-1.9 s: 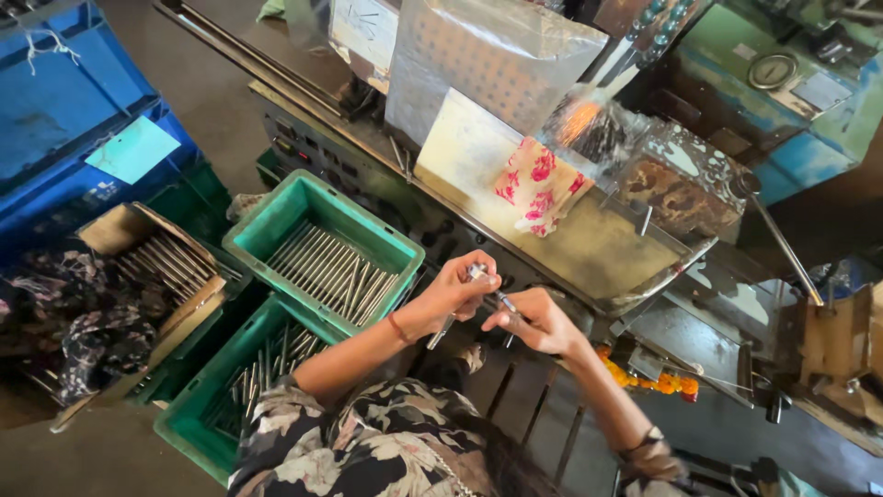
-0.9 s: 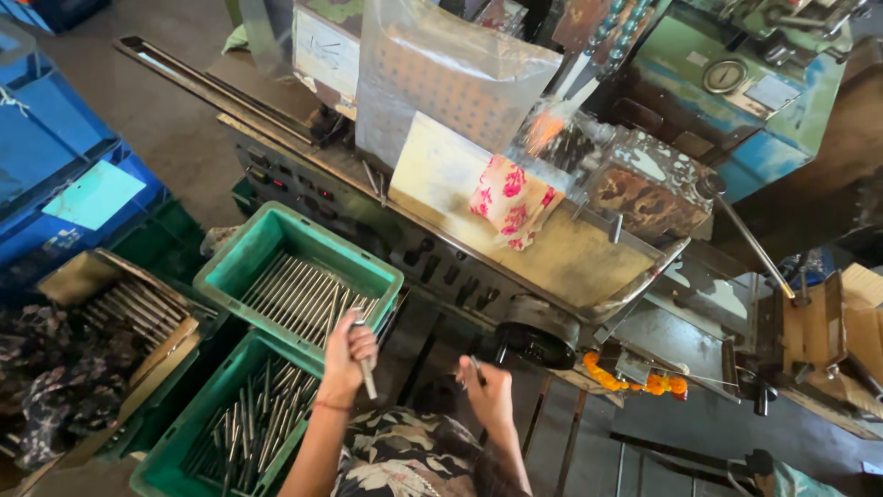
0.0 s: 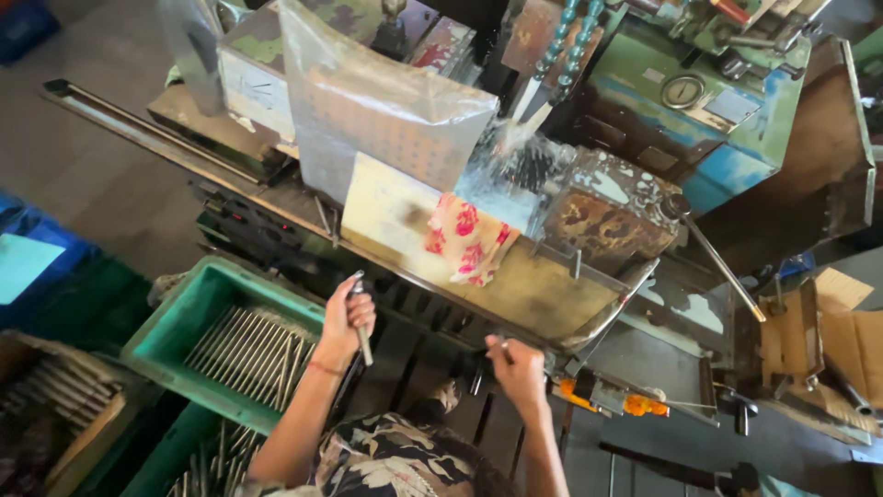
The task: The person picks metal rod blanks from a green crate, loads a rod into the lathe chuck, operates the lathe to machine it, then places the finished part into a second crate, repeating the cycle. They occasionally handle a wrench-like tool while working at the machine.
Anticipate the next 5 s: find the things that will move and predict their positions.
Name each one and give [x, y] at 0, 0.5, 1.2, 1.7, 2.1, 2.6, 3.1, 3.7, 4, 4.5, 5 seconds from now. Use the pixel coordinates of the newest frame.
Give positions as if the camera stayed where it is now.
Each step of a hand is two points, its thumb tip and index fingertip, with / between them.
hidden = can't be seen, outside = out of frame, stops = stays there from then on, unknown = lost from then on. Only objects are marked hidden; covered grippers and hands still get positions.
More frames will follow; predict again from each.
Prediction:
steel rod: [362, 326] [513, 205] [520, 163] [520, 166] [522, 166] [523, 159] [539, 136] [520, 147] [517, 142] [518, 133] [529, 124]
steel rod: hidden hidden hidden hidden hidden [524, 136] [553, 126] [535, 139] [532, 136] [517, 129] [522, 106]
ring-shaped lathe dog clamp: [356, 282] [527, 166] hidden hidden hidden hidden [530, 110] [511, 122] [507, 121] [506, 112] [513, 90]
ring-shaped lathe dog clamp: hidden hidden hidden hidden hidden [505, 118] [538, 105] [519, 122] [514, 120] [507, 132] [497, 146]
left hand: [352, 279]/[348, 300] [535, 159]/[525, 166] [532, 120]/[519, 122] [531, 122]/[519, 121] [531, 123]/[521, 119] [530, 120]/[521, 114] [551, 104]/[542, 103] [534, 110]/[521, 113] [533, 109]/[512, 112] [532, 108]/[504, 106] [531, 83]/[522, 81]
right hand: [491, 340]/[495, 351] [704, 249]/[710, 260] [762, 269]/[755, 293] [766, 272]/[758, 292] [767, 271]/[757, 294] [761, 277]/[753, 299] [776, 272]/[763, 294] [778, 270]/[760, 294] [778, 269]/[761, 292] [761, 272]/[753, 297] [710, 357]/[725, 361]

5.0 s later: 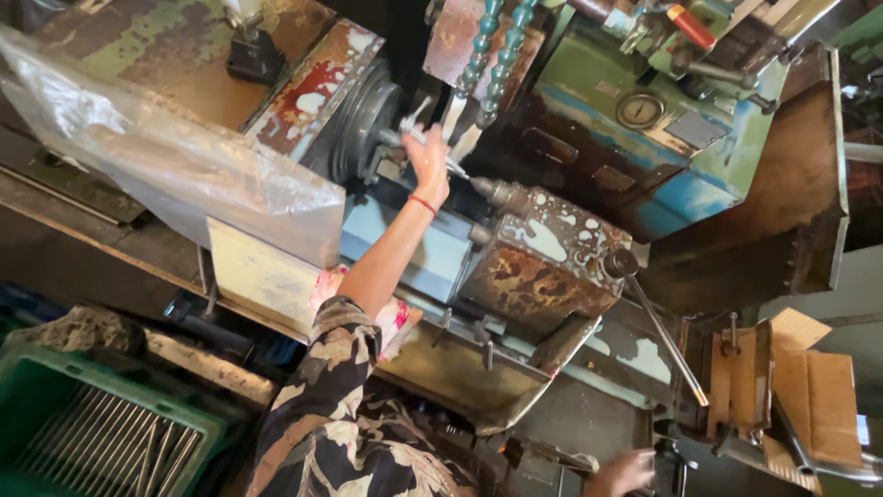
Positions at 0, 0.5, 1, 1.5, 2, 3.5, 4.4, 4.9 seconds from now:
steel rod: [425, 146] [351, 255] [152, 443] outside outside hidden hidden hidden
ring-shaped lathe dog clamp: [410, 128] [387, 170] hidden hidden hidden hidden hidden hidden
ring-shaped lathe dog clamp: [385, 206] [356, 242] [128, 412] outside outside outside outside outside
left hand: [435, 119]/[425, 115] [367, 253]/[369, 248] [161, 397]/[159, 415] outside outside outside outside outside
right hand: [640, 435]/[657, 439] [539, 468]/[533, 460] [294, 417]/[290, 415] [130, 469]/[130, 479] outside outside outside outside

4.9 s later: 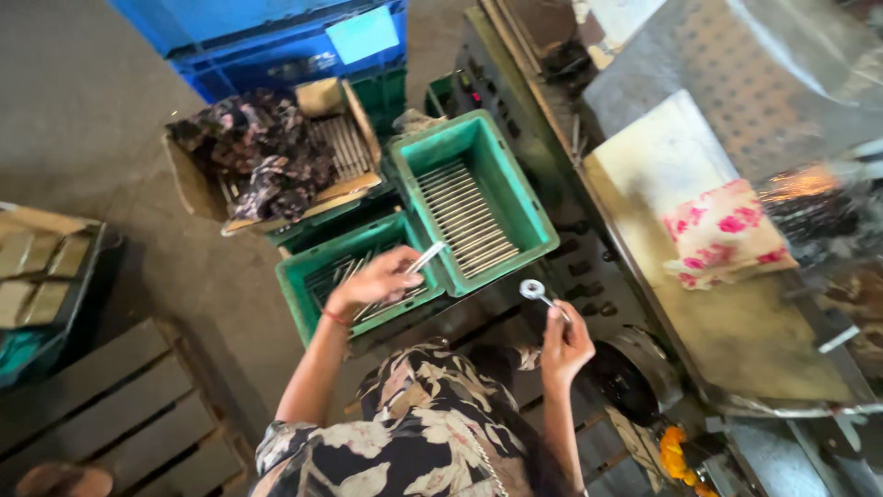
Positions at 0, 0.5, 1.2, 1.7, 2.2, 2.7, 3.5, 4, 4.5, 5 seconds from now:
steel rod: [418, 264] [515, 302] [547, 296] [533, 313] [575, 320] [580, 340] [574, 305] [771, 225] [833, 208] [817, 208]
ring-shaped lathe dog clamp: [533, 289] [548, 271] [570, 294] [588, 292] [604, 313] [641, 316] [637, 284] [817, 218] hidden hidden
small metal tightening key: [564, 316] hidden hidden [600, 324] [619, 367] [645, 378] [654, 357] hidden hidden hidden
left hand: [416, 271]/[415, 268] [539, 285]/[551, 261] [583, 316]/[579, 301] [602, 303]/[594, 302] [626, 340]/[618, 326] [656, 332]/[647, 328] [644, 294]/[634, 292] [822, 241]/[820, 227] outside outside/[871, 158]
right hand: [556, 309]/[559, 302] [575, 301]/[574, 291] [600, 313]/[579, 326] [601, 322]/[610, 319] [614, 353]/[621, 345] [634, 373]/[618, 375] [648, 341]/[663, 360] outside outside outside

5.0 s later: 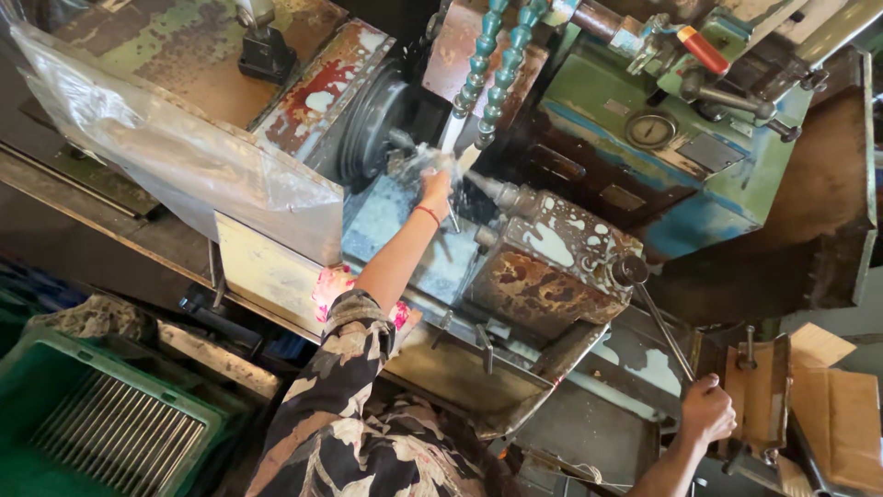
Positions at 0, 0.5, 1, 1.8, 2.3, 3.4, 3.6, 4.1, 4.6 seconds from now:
steel rod: hidden [446, 169] [470, 169] [437, 171] [432, 170] [264, 343] [200, 393] [157, 455] [124, 485]
steel rod: [447, 206] [451, 198] [465, 175] [445, 168] [442, 168] [421, 186] [421, 186] hidden hidden
ring-shaped lathe dog clamp: hidden [419, 152] [452, 145] [416, 157] [411, 158] [266, 331] [186, 361] [126, 451] [74, 489]
ring-shaped lathe dog clamp: hidden hidden [444, 146] [415, 152] [415, 151] [370, 182] hidden hidden hidden
long tailstock lever: [668, 335] [661, 338] [669, 333] [663, 339] [667, 346] [664, 363] stops
metal snap gauge: hidden hidden hidden hidden hidden hidden [485, 344] [168, 460] outside
left hand: [454, 160]/[443, 154] [451, 159]/[443, 147] [476, 153]/[461, 140] [446, 152]/[423, 141] [442, 147]/[420, 139] [289, 334]/[288, 344] [195, 355]/[211, 378] [102, 434]/[105, 405] [50, 464]/[45, 486]
right hand: [716, 364]/[706, 387] [713, 377]/[695, 399] [727, 369]/[716, 387] [713, 375]/[702, 395] [700, 387]/[700, 395] [490, 353]/[506, 364] [465, 333]/[482, 346] [162, 467]/[177, 457] outside

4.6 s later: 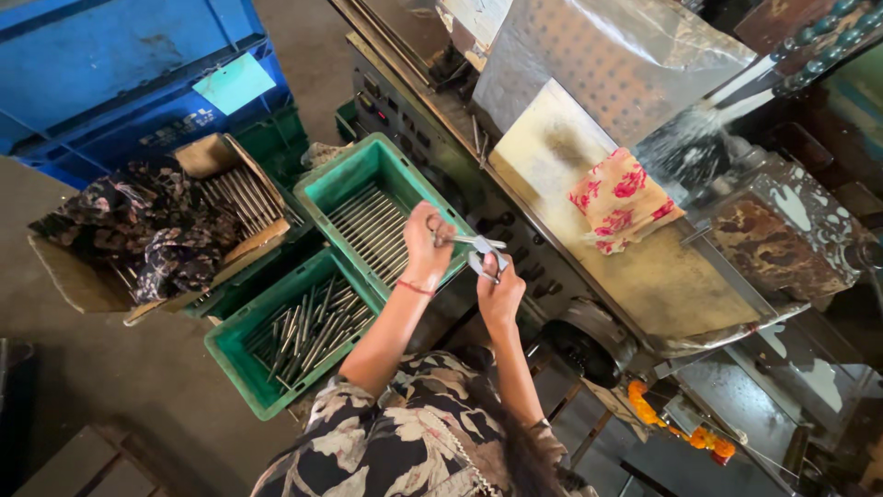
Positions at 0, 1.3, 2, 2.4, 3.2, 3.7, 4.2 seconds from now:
steel rod: [472, 240] [467, 220] [451, 237] [431, 253] [441, 223] hidden hidden
ring-shaped lathe dog clamp: [437, 231] [428, 212] [452, 220] [432, 250] [446, 212] [511, 256] [512, 300]
small metal tightening key: hidden hidden hidden hidden hidden [543, 280] [541, 320]
metal snap gauge: [487, 258] [566, 278] hidden hidden hidden hidden hidden
left hand: [435, 206]/[428, 219] [433, 188]/[429, 202] [472, 220]/[466, 226] [456, 235]/[439, 251] [455, 227]/[450, 225] [425, 262]/[431, 260] [336, 307]/[338, 300]
right hand: [488, 253]/[489, 255] [579, 284]/[582, 280] [590, 253]/[581, 245] [477, 243]/[467, 254] [470, 221]/[471, 217] [533, 272]/[537, 269] [529, 314]/[533, 310]

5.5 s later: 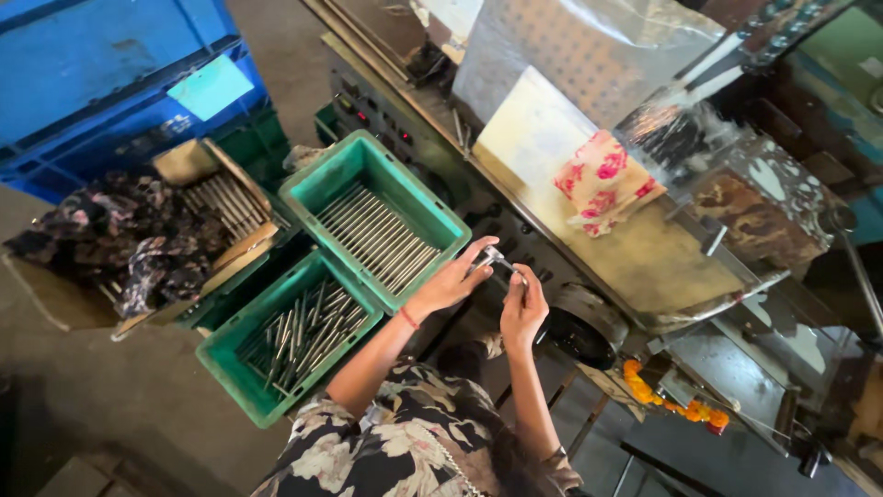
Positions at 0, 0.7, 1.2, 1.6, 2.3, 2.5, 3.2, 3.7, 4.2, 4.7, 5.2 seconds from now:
steel rod: [470, 269] [487, 270] [504, 288] [505, 305] [559, 271] [614, 248] [691, 131] [692, 119] [697, 116] [691, 93] [704, 88]
ring-shaped lathe dog clamp: [491, 254] [497, 261] [517, 275] [538, 277] [597, 238] [655, 223] [695, 97] [688, 90] [682, 83] [676, 76] [685, 71]
small metal tightening key: hidden hidden [549, 318] [565, 327] [605, 298] [671, 268] hidden hidden hidden hidden hidden
left hand: [488, 270]/[492, 239] [517, 277]/[508, 268] [545, 287]/[533, 279] [559, 293]/[550, 287] [627, 250]/[612, 250] [679, 231]/[667, 231] [724, 88]/[713, 85] [717, 84]/[708, 78] [716, 77]/[703, 77] [713, 72]/[690, 67] [713, 62]/[688, 65]
right hand: [515, 276]/[516, 268] [532, 281]/[522, 294] [542, 304]/[548, 298] [554, 325]/[550, 325] [615, 285]/[597, 302] [661, 267]/[651, 284] outside outside outside outside outside

